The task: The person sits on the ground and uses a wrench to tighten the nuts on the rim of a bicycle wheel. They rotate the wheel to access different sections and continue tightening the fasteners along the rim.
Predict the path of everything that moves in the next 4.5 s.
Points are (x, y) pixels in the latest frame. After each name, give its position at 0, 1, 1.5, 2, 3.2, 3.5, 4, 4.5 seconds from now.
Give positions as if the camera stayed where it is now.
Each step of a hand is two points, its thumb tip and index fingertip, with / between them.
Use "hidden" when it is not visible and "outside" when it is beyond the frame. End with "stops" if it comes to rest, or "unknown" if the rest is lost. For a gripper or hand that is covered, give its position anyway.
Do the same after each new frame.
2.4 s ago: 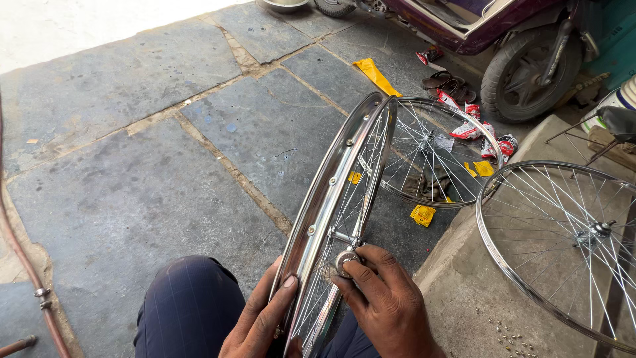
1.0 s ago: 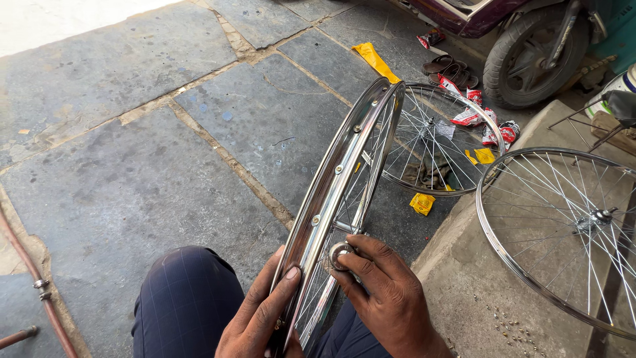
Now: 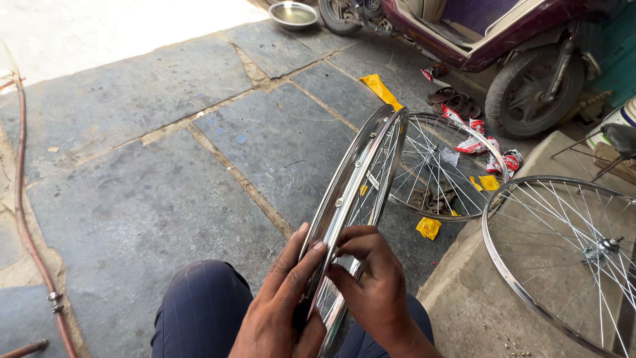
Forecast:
chrome spoked bicycle wheel: (356, 235) (351, 225) (366, 201) (365, 200) (353, 229) (357, 232) (350, 229) (371, 209)
left hand: (306, 308)/(320, 245) (310, 307)/(318, 262) (323, 258)/(328, 242) (322, 253)/(323, 241) (325, 293)/(318, 250) (310, 292)/(299, 237) (305, 297)/(292, 262) (324, 268)/(325, 239)
right hand: (329, 266)/(344, 249) (323, 263)/(348, 243) (351, 241)/(346, 228) (342, 243)/(341, 223) (331, 263)/(334, 233) (328, 263)/(344, 231) (345, 241)/(346, 223) (351, 216)/(362, 201)

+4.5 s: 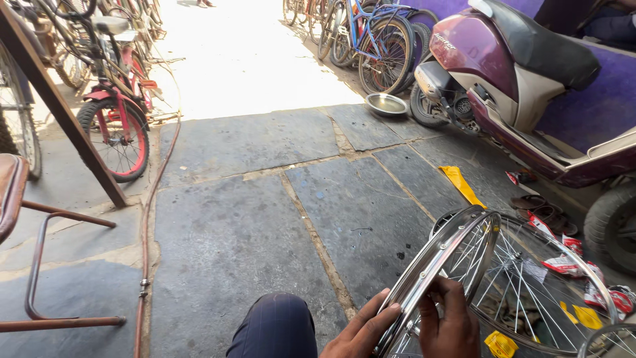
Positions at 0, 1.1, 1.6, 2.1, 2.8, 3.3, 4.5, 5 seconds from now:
chrome spoked bicycle wheel: (443, 293) (441, 288) (445, 287) (442, 285) (429, 291) (420, 304) (401, 295) (402, 299)
left hand: (385, 339)/(391, 309) (384, 323)/(390, 300) (385, 326)/(390, 299) (386, 330)/(392, 306) (381, 331)/(387, 306) outside/(379, 311) outside/(359, 312) outside/(344, 347)
right hand: (421, 294)/(434, 282) (395, 310)/(403, 300) (399, 314)/(402, 297) (398, 322)/(401, 304) (384, 308)/(389, 289) (370, 315)/(376, 295) (359, 328)/(363, 297) (366, 343)/(372, 332)

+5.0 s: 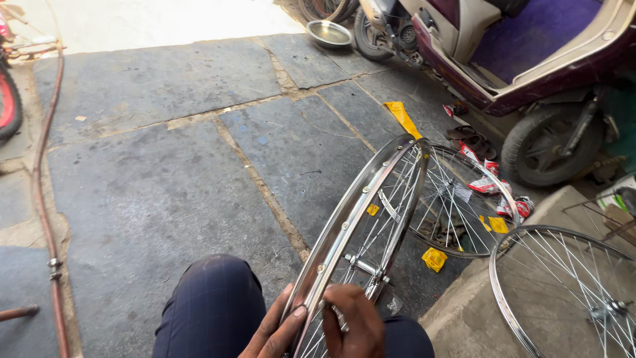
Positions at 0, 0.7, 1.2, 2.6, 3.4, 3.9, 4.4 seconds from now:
chrome spoked bicycle wheel: (362, 254) (372, 262) (373, 260) (372, 251) (375, 248) (370, 254) (364, 262)
left hand: (299, 335)/(308, 310) (322, 322)/(329, 294) (341, 322)/(339, 285) (321, 336)/(337, 282) (323, 336)/(338, 285) (321, 338)/(335, 283) (311, 338)/(317, 312)
right hand: (330, 302)/(335, 290) (325, 274)/(342, 258) (331, 284)/(352, 280) (335, 292)/(337, 259) (337, 273)/(347, 254) (343, 278)/(352, 264) (332, 306)/(339, 294)

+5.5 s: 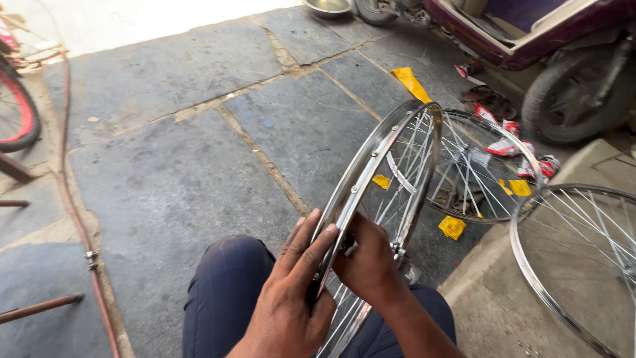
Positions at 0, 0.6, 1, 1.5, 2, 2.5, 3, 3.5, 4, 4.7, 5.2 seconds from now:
chrome spoked bicycle wheel: (376, 229) (380, 214) (388, 202) (378, 218) (370, 219) (369, 215) (380, 215) (381, 213) (374, 215) stops
left hand: (317, 295)/(328, 230) (328, 273)/(332, 232) (344, 261)/(336, 233) (316, 286)/(330, 240) (314, 289)/(330, 241) (312, 292)/(329, 240) (330, 285)/(338, 242) (329, 287)/(340, 247) (322, 292)/(337, 246) stops
right hand: (328, 245)/(333, 223) (343, 252)/(348, 229) (342, 243)/(348, 210) (337, 240)/(332, 214) (339, 247)/(341, 228) (338, 244)/(337, 220) (342, 239)/(349, 213) (346, 236)/(352, 216) (338, 239)/(345, 217) (337, 239)/(350, 218) (335, 251)/(343, 246)

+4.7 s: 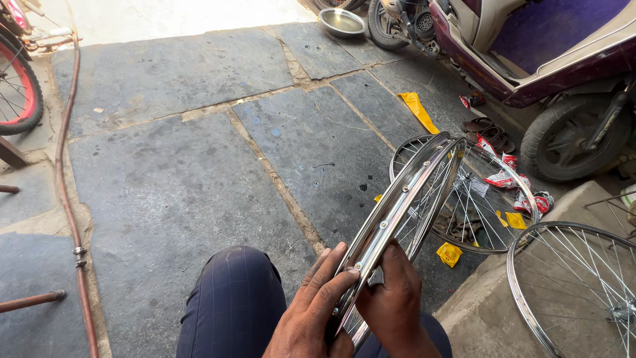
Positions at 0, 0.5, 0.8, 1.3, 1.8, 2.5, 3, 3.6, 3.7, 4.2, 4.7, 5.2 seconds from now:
chrome spoked bicycle wheel: (394, 244) (396, 246) (393, 245) (385, 249) (387, 251) (378, 255) (382, 254) (388, 253) (391, 250) (386, 246) (389, 241) (391, 241)
left hand: (333, 325)/(354, 275) (336, 325)/(355, 278) (330, 328)/(350, 277) (335, 337)/(325, 296) (329, 326)/(352, 265) (328, 330)/(350, 268) (330, 335)/(351, 277) (329, 334)/(349, 275) (330, 335)/(350, 278) (328, 331)/(345, 271) (343, 329)/(350, 276) (339, 335)/(350, 278)
right hand: (351, 265)/(367, 246) (349, 277)/(358, 273) (368, 272)/(371, 259) (368, 271)/(381, 262) (371, 271)/(370, 260) (346, 256)/(367, 246) (350, 266)/(377, 252) (357, 269)/(376, 257) (351, 261)/(367, 251) (343, 265)/(363, 262) (349, 262)/(348, 244) (350, 282)/(364, 247)

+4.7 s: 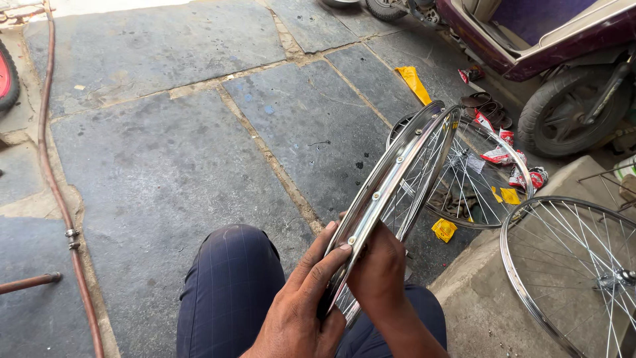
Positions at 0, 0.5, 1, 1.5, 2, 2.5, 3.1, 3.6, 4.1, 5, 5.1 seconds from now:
chrome spoked bicycle wheel: (386, 217) (388, 217) (380, 225) (345, 223) (364, 215) (364, 215) (364, 215) (364, 215) (364, 215) (364, 215) (290, 162)
small round metal spoke wrench: hidden hidden (363, 241) (409, 265) outside hidden hidden hidden hidden hidden hidden
left hand: (339, 301)/(346, 250) (335, 307)/(347, 251) (326, 303)/(339, 243) (313, 308)/(300, 262) (292, 308)/(272, 270) (272, 308)/(249, 270) (259, 307)/(230, 278) (257, 305)/(224, 281) (243, 312)/(206, 295) unknown
right hand: (345, 236)/(344, 219) (346, 256)/(360, 221) (363, 241)/(366, 223) (401, 277)/(415, 271) outside (474, 334)/(482, 322) (477, 299)/(487, 285) (493, 289)/(500, 270) (519, 287)/(536, 273) outside outside

